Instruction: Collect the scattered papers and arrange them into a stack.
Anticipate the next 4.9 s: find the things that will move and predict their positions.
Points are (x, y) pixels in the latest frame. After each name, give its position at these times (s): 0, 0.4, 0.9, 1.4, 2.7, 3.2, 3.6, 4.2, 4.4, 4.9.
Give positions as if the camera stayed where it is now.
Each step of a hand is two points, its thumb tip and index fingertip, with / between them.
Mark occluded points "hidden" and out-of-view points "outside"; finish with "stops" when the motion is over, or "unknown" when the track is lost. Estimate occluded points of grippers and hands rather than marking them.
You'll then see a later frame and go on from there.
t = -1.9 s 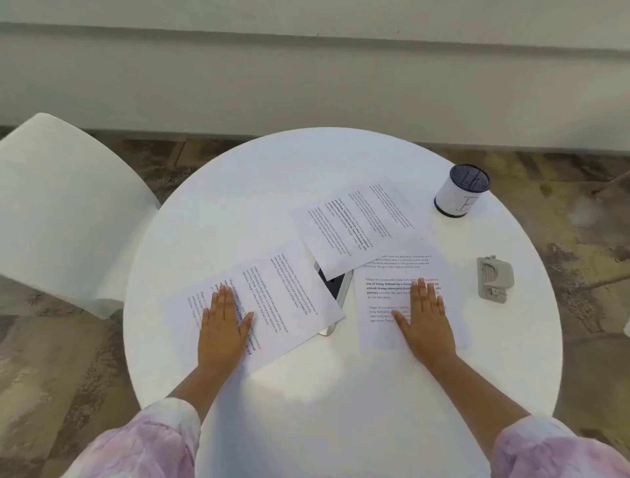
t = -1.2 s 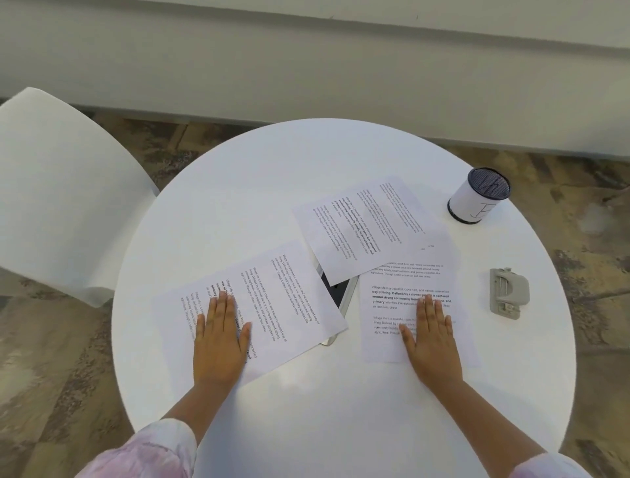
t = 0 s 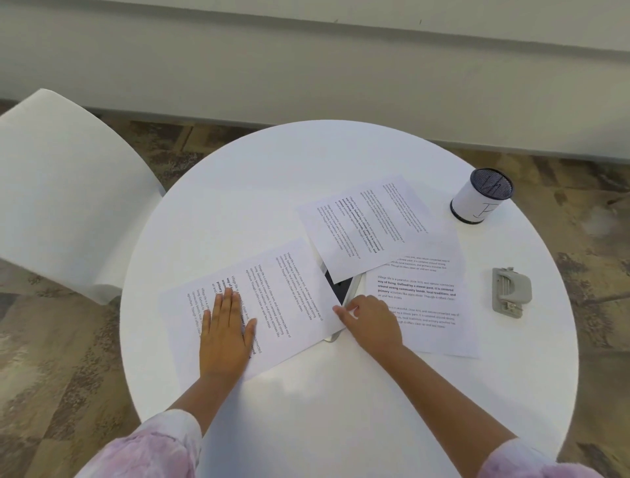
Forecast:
printed paper sheet: (256, 309) (257, 308) (286, 285) (282, 252) (304, 272) (321, 275) (326, 266) (317, 297) stops
printed paper sheet: (367, 226) (367, 226) (367, 226) (367, 226) (366, 249) hidden hidden hidden hidden hidden
printed paper sheet: (418, 294) (418, 294) (418, 294) (418, 294) (418, 294) (418, 294) (418, 294) (418, 294) (424, 272) (422, 253)
left hand: (253, 318)/(232, 293) (254, 319)/(232, 293) (247, 264)/(229, 237) (238, 251)/(243, 245) (259, 271)/(265, 270) (272, 274)/(263, 280) (280, 261)/(280, 266) (278, 278)/(279, 280) (279, 277)/(278, 280) (276, 271)/(277, 278)
right hand: (337, 306)/(348, 311) (330, 315)/(331, 313) (365, 254)/(359, 255) (384, 261)/(381, 268) (380, 290)/(373, 281) (367, 287)/(363, 279) (371, 287)/(367, 278) (436, 305)/(478, 298) (432, 307)/(479, 304) (438, 284)/(453, 272)

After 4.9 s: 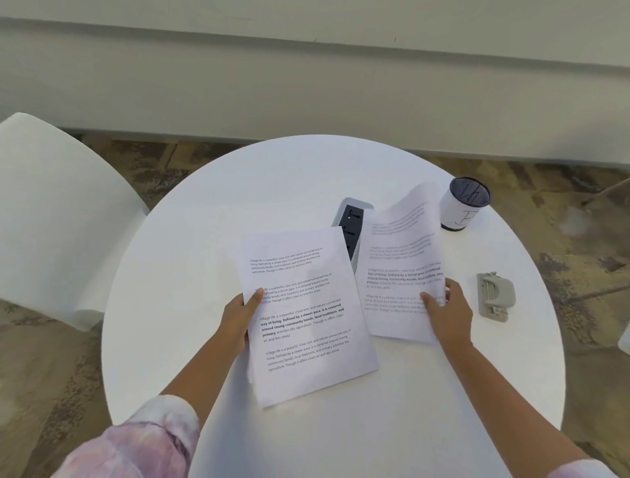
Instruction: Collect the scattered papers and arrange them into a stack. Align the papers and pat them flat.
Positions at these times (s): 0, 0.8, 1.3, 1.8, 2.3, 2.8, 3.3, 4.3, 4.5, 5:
printed paper sheet: (402, 268) (308, 312) (317, 271) (329, 238) (341, 247) (339, 252) (309, 221) (343, 242) (335, 269) (343, 263)
left hand: (263, 289)/(265, 295) (278, 303)/(278, 297) (276, 271)/(280, 261) (288, 235)/(284, 219) (293, 225)/(293, 215) (291, 233)/(292, 219) (259, 228)/(266, 219) (259, 272)/(265, 256) (261, 262)/(264, 252) (275, 268)/(275, 258)
right hand: (424, 293)/(438, 280) (334, 323)/(345, 307) (368, 272)/(366, 262) (378, 241)/(382, 224) (373, 242)/(380, 226) (370, 248)/(378, 230) (391, 253)/(413, 261) (427, 253)/(423, 249) (423, 254)/(414, 251) (405, 263)/(402, 253)

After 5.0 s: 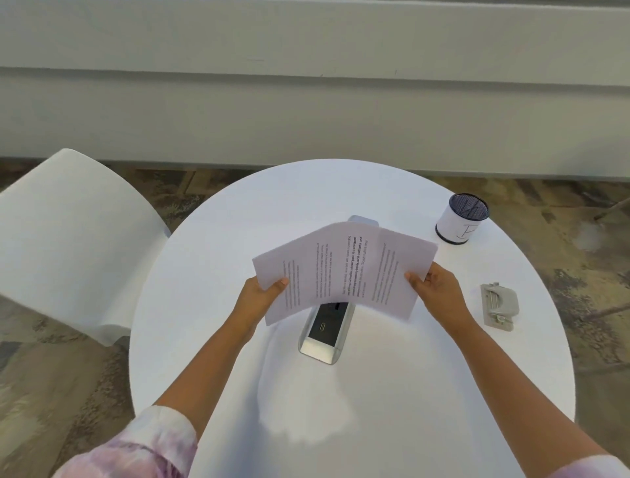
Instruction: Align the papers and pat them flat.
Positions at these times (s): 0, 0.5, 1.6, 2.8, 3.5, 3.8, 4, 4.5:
printed paper sheet: (346, 268) (331, 272) (349, 235) (347, 253) (333, 265) (344, 268) (331, 274) (326, 267)
left hand: (287, 277)/(286, 269) (280, 271)/(285, 263) (300, 256)/(310, 252) (257, 249)/(262, 243) (272, 257)/(270, 249) (279, 275)/(282, 266) (273, 263)/(279, 261) (277, 295)/(276, 284)
right hand: (407, 271)/(404, 263) (407, 282)/(435, 257) (397, 264)/(392, 248) (401, 288)/(397, 272) (401, 273)/(391, 264) (398, 281)/(396, 268) (403, 274)/(420, 262) (371, 286)/(378, 281)

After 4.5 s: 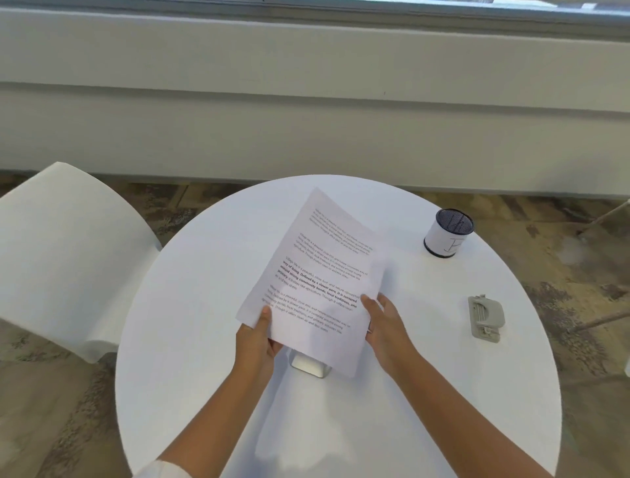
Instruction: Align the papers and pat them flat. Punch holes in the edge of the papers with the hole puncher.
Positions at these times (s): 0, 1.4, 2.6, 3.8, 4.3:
printed paper sheet: (317, 279) (380, 339) (397, 337) (404, 335) (403, 335)
gray hole puncher: (486, 317) (486, 317) (456, 322) (450, 321) (446, 324)
left hand: (268, 307)/(267, 296) (330, 353)/(339, 352) (348, 349)/(352, 344) (356, 350)/(360, 346) (358, 346)/(360, 340)
right hand: (361, 298)/(368, 293) (457, 317)/(466, 305) (457, 319)/(458, 310) (456, 284)/(465, 284) (421, 293)/(426, 282)

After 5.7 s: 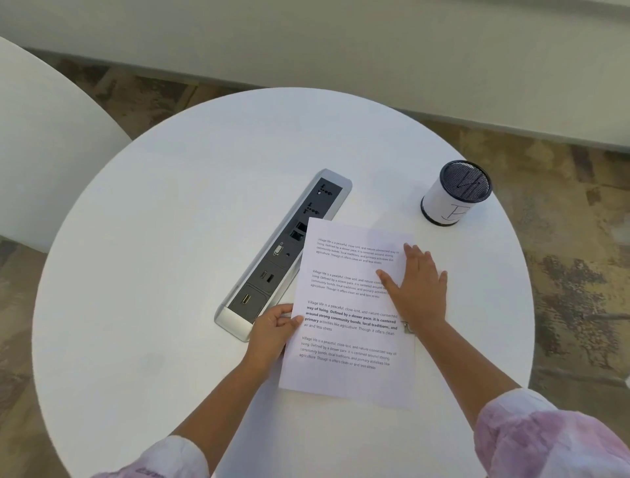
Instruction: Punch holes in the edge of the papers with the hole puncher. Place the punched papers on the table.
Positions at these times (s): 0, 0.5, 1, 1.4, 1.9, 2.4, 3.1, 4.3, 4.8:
printed paper sheet: (352, 307) (353, 305) (326, 293) (305, 295) (298, 295) (296, 286) (278, 232) (267, 225) (263, 220)
gray hole puncher: (411, 311) (417, 306) (454, 297) (485, 287) stops
left hand: (302, 317)/(302, 307) (300, 318)/(301, 310) (268, 311)/(274, 309) (251, 312)/(255, 307) (244, 313)/(248, 308) (235, 305)/(238, 299) (194, 284)/(198, 270) (182, 270)/(188, 258) (187, 270)/(200, 268)
right hand: (383, 271)/(410, 245) (430, 261)/(434, 280) (462, 290)/(466, 287) (498, 281)/(499, 280) (501, 280)/(509, 281) (359, 298)/(368, 292) (334, 296)/(334, 291) (303, 282)/(308, 271) (295, 276)/(310, 256)

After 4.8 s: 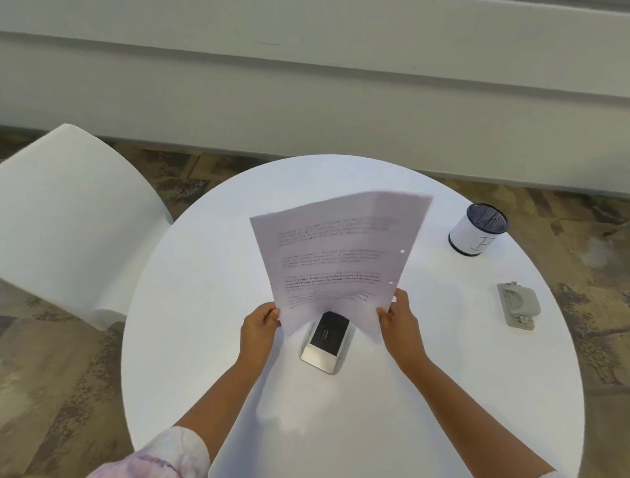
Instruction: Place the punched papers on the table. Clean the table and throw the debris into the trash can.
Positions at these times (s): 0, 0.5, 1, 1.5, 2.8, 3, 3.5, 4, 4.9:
printed paper sheet: (335, 260) (292, 244) (279, 224) (277, 219) (269, 216) stops
left hand: (276, 310)/(286, 307) (235, 273)/(239, 269) (222, 239)/(229, 234) (219, 231)/(223, 226) (377, 249)/(346, 205) (412, 266)/(382, 217) (451, 307)/(421, 261) (443, 343)/(415, 303) (409, 336)/(394, 310)
right hand: (376, 305)/(384, 287) (333, 276)/(335, 258) (311, 247)/(312, 234) (306, 242)/(310, 230) (420, 261)/(455, 214) (450, 274)/(491, 229) (493, 296)/(518, 258) (507, 326)/(496, 293) (467, 310)/(462, 305)

